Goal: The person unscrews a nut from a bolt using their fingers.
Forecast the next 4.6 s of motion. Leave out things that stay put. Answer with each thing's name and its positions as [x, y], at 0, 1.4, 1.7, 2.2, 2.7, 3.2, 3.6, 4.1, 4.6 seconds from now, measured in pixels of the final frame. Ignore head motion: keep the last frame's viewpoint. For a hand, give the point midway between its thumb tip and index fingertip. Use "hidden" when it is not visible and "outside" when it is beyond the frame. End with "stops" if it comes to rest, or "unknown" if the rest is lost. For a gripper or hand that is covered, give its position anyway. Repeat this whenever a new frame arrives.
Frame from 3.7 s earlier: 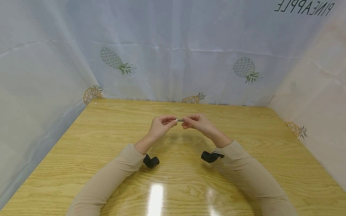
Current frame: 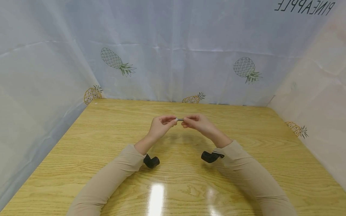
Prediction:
silver metal bolt: [180, 119] [180, 120] [180, 120] [180, 119] [180, 120] [179, 121] [177, 122] [175, 125] [174, 129]
small silver nut: [184, 119] [185, 120] [185, 120] [185, 119] [188, 120] [191, 120] [193, 122] [195, 124] [196, 126]
left hand: [176, 119] [176, 119] [176, 119] [176, 120] [175, 121] [174, 121] [173, 122] [172, 125] [171, 129]
right hand: [182, 120] [183, 120] [184, 120] [184, 120] [187, 120] [190, 121] [193, 123] [195, 125] [196, 126]

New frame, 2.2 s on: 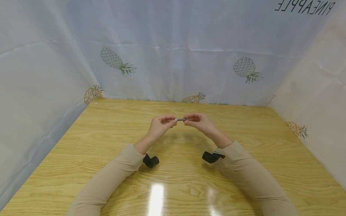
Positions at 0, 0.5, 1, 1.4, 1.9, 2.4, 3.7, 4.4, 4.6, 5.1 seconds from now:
silver metal bolt: [180, 119] [180, 120] [179, 121] [177, 122] [176, 125] [174, 129] [172, 135] stops
small silver nut: [185, 119] [188, 120] [191, 120] [193, 122] [196, 124] [196, 126] [198, 130] [197, 132] stops
left hand: [176, 120] [175, 121] [174, 121] [173, 122] [172, 125] [171, 129] [169, 135] stops
right hand: [184, 120] [187, 120] [190, 121] [193, 123] [195, 125] [196, 126] [198, 131] [197, 133] stops

